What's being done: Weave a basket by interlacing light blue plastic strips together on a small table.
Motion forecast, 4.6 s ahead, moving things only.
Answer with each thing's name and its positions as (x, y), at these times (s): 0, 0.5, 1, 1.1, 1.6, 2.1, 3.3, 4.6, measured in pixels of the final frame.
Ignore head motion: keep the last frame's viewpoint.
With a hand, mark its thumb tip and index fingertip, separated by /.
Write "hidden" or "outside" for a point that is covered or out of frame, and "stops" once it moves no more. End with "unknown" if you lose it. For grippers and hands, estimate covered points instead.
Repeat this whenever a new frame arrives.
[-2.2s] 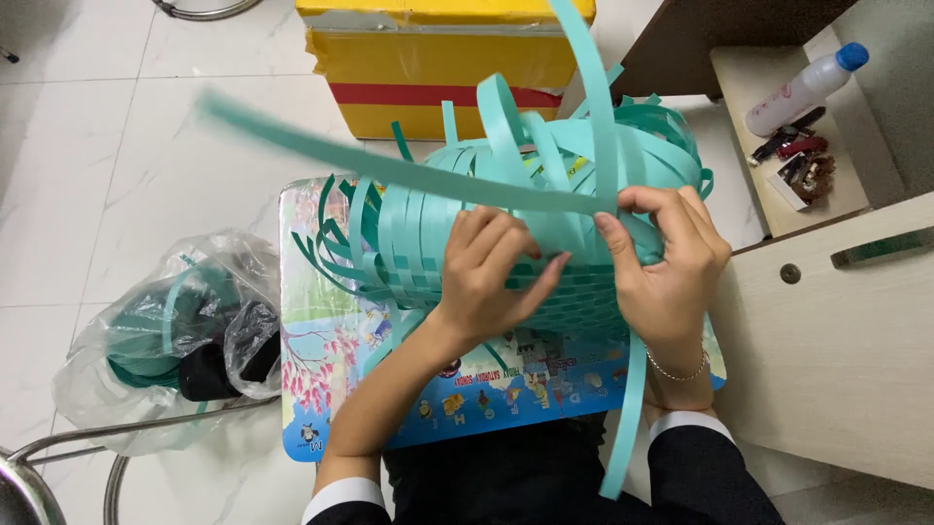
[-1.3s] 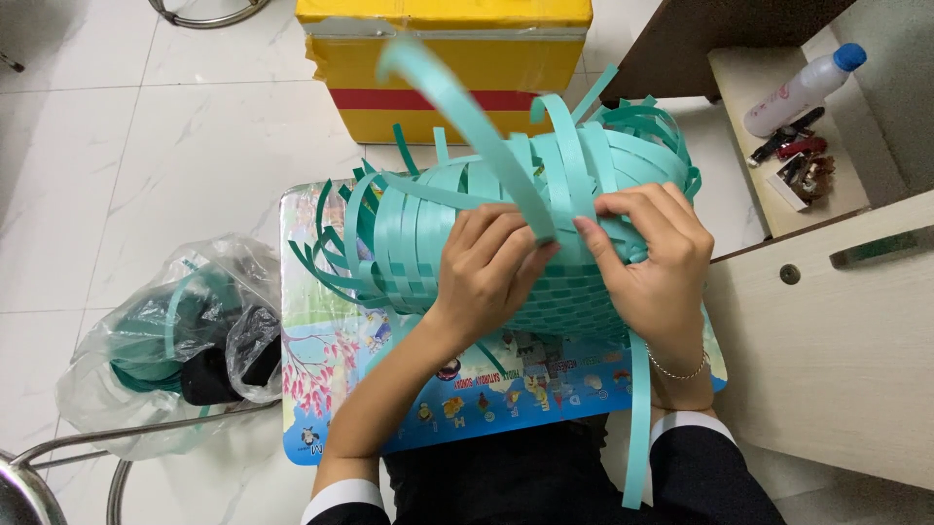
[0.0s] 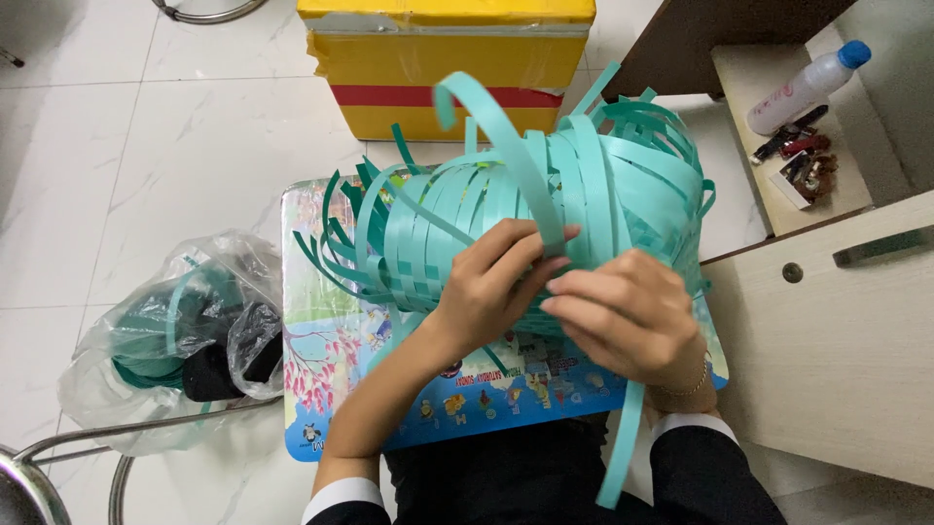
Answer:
light blue woven plastic-strip basket: (528, 230) (518, 233) (529, 233) (544, 229) (565, 222) (562, 220) (571, 223) (559, 222)
left hand: (559, 253)/(562, 241) (513, 251)/(494, 169) (548, 300)/(541, 260) (564, 340)/(526, 347) (555, 250)/(554, 204) (561, 254)/(553, 213) (574, 282)/(588, 297) (564, 276)/(565, 268)
right hand: (552, 296)/(548, 297) (536, 267)/(515, 259) (540, 250)/(532, 249) (556, 242)/(549, 232) (582, 246)/(584, 235) (587, 249)/(588, 239) (621, 207)/(628, 200) (584, 254)/(586, 243)

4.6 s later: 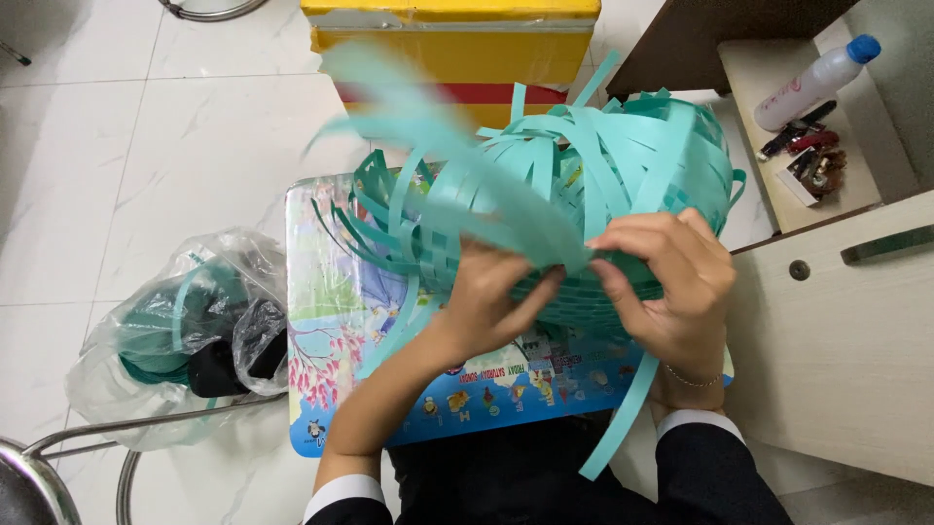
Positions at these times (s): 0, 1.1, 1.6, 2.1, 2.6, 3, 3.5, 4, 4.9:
light blue woven plastic-strip basket: (562, 219) (567, 220) (565, 223) (582, 225) (577, 223) (589, 223) (585, 221) (589, 222) (594, 221)
left hand: (567, 273)/(568, 265) (552, 251)/(548, 213) (544, 253)/(572, 231) (537, 250)/(552, 241) (533, 252)/(543, 243) (558, 239)/(579, 208) (559, 225)/(560, 185) (582, 249)/(578, 238) (561, 233)/(572, 222)
right hand: (587, 251)/(589, 240) (580, 292)/(593, 289) (571, 291)/(588, 287) (619, 206)/(641, 218) (570, 244)/(561, 215) (590, 229)/(590, 221) (600, 254)/(593, 241) (608, 220)/(604, 215) (588, 245)/(589, 234)

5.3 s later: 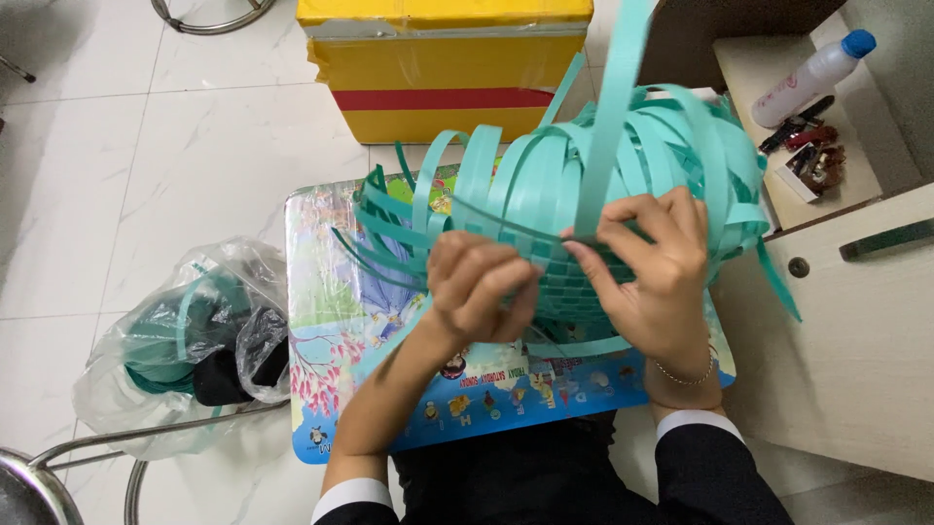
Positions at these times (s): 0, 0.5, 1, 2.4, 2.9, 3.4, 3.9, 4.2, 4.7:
light blue woven plastic-strip basket: (587, 222) (594, 215) (599, 212) (607, 207) (604, 208) (602, 208) (604, 206) (604, 206) (597, 212)
left hand: (533, 273)/(535, 262) (547, 229)/(549, 188) (557, 246)/(552, 234) (512, 285)/(484, 297) (533, 229)/(543, 184) (526, 223)/(532, 166) (528, 226)/(551, 184) (528, 223)/(546, 182) (538, 229)/(525, 168)
right hand: (567, 230)/(593, 248) (597, 225)/(600, 231) (584, 232)/(616, 242) (579, 224)/(569, 225) (576, 235)/(576, 229) (570, 238)/(553, 243) (575, 248)/(554, 250) (565, 248)/(551, 247) (566, 257)/(540, 257)

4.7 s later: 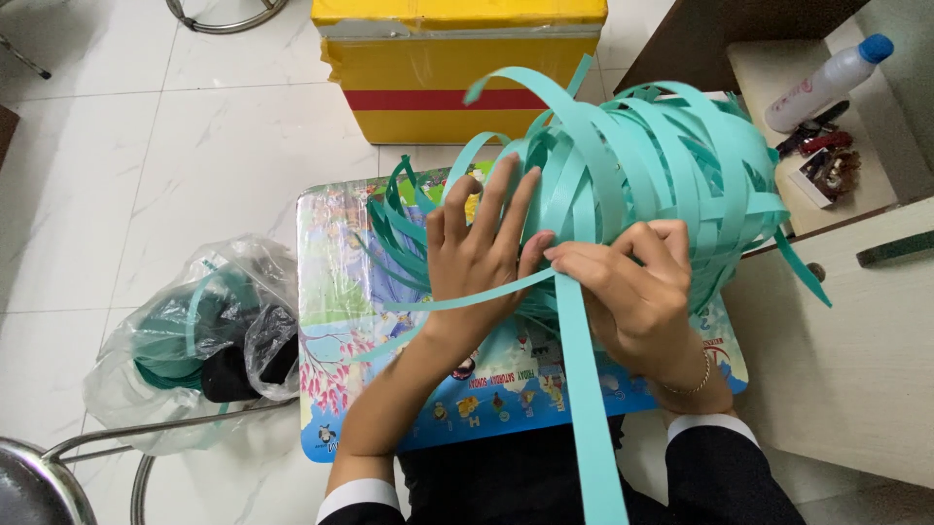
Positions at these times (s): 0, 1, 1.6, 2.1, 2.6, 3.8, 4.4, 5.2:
light blue woven plastic-strip basket: (607, 213) (612, 219) (594, 220) (587, 223) (587, 226) (596, 225) (593, 237) (606, 232)
left hand: (548, 229)/(536, 168) (548, 250)/(565, 257) (526, 218)/(542, 220) (513, 215)/(512, 196) (515, 211)/(515, 192) (419, 284)/(428, 180) (507, 237)/(512, 230) (534, 246)/(526, 233)
right hand: (576, 257)/(549, 258) (609, 178)/(603, 179) (565, 204)/(563, 201) (556, 216)/(555, 216) (555, 259)/(544, 255) (537, 240)/(537, 232) (548, 266)/(540, 259) (568, 217)/(571, 220)

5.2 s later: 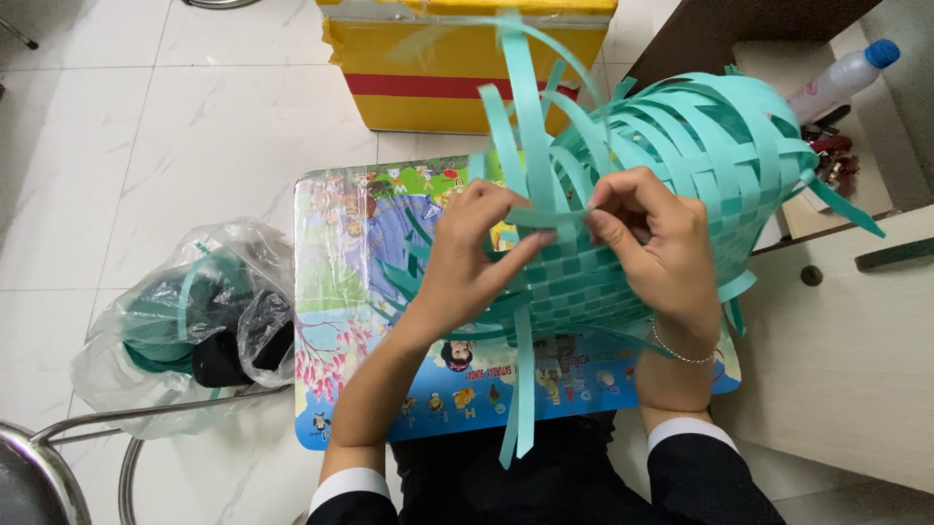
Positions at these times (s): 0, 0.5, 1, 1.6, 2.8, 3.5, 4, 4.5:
light blue woven plastic-strip basket: (625, 222) (630, 217) (616, 209) (581, 211) (565, 191) (557, 193) (513, 191) (518, 190)
left hand: (550, 234)/(542, 220) (542, 248)/(547, 266) (526, 224)/(550, 223) (510, 218)/(511, 220) (431, 189)/(421, 188) (430, 134)/(424, 129) (360, 126)/(357, 131) (326, 150)/(334, 145)
right hand: (586, 205)/(588, 208) (579, 197)/(580, 201) (582, 219)/(562, 202) (644, 200)/(671, 125) (661, 184)/(700, 121) (643, 186)/(698, 169) (549, 207)/(605, 195) (569, 203)/(625, 183)

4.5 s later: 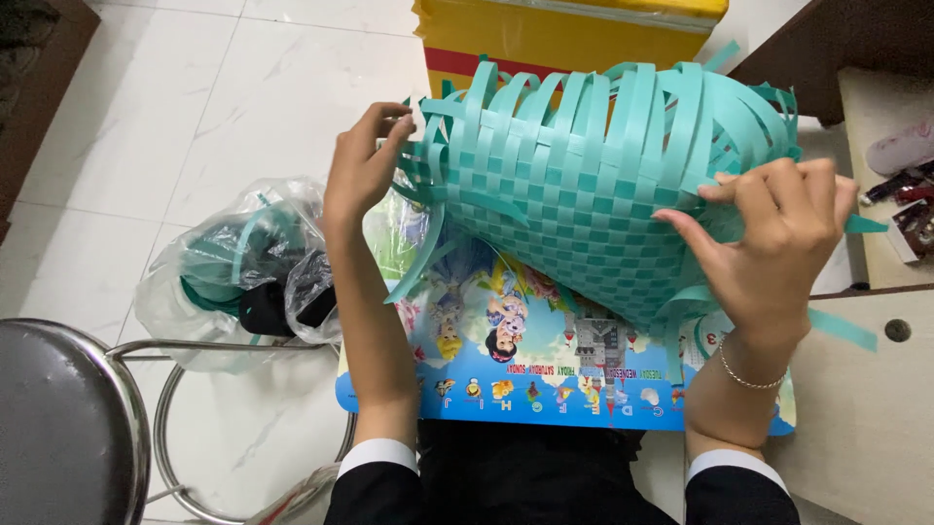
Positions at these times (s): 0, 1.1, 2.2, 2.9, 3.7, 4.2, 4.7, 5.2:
light blue woven plastic-strip basket: (595, 190) (595, 189) (596, 188) (599, 192) (602, 195) (604, 196) (597, 199) (588, 208)
left hand: (407, 120)/(412, 117) (427, 108)/(399, 84) (417, 95)/(428, 80) (437, 93)/(436, 96) (418, 100)/(426, 64) (434, 146)/(437, 91) (444, 164)/(443, 117) (658, 235)/(664, 199)
right hand: (647, 212)/(715, 200) (638, 207)/(708, 197) (641, 205)/(688, 158) (670, 204)/(703, 164) (685, 201)/(715, 168) (683, 203)/(715, 173) (679, 213)/(708, 186) (665, 242)/(684, 217)

